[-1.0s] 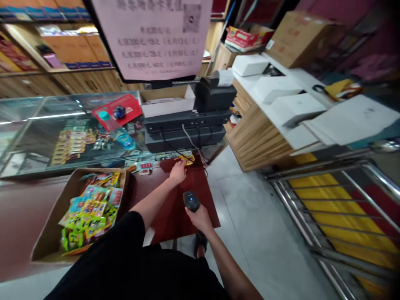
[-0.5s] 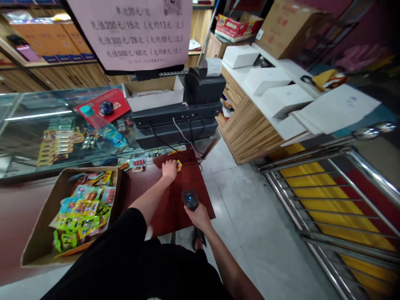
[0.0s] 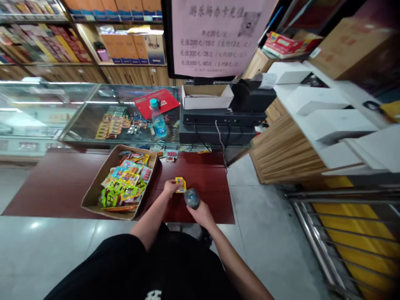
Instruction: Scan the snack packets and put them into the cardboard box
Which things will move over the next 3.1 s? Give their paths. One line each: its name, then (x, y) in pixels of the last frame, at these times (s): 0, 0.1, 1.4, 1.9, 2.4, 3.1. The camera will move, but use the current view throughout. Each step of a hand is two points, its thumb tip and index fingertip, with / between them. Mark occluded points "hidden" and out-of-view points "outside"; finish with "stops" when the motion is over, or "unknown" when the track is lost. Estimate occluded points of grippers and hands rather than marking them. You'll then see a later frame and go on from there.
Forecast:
gray handheld barcode scanner: (193, 199) (188, 199) (179, 185) (215, 175) (222, 184) (189, 195)
red and white snack packet: hidden hidden hidden hidden (205, 159) (171, 184)
right hand: (188, 206)/(190, 202) (185, 206)/(186, 202) (175, 193)/(177, 190) (211, 180)/(212, 177) (218, 188)/(219, 184) (186, 203)/(187, 200)

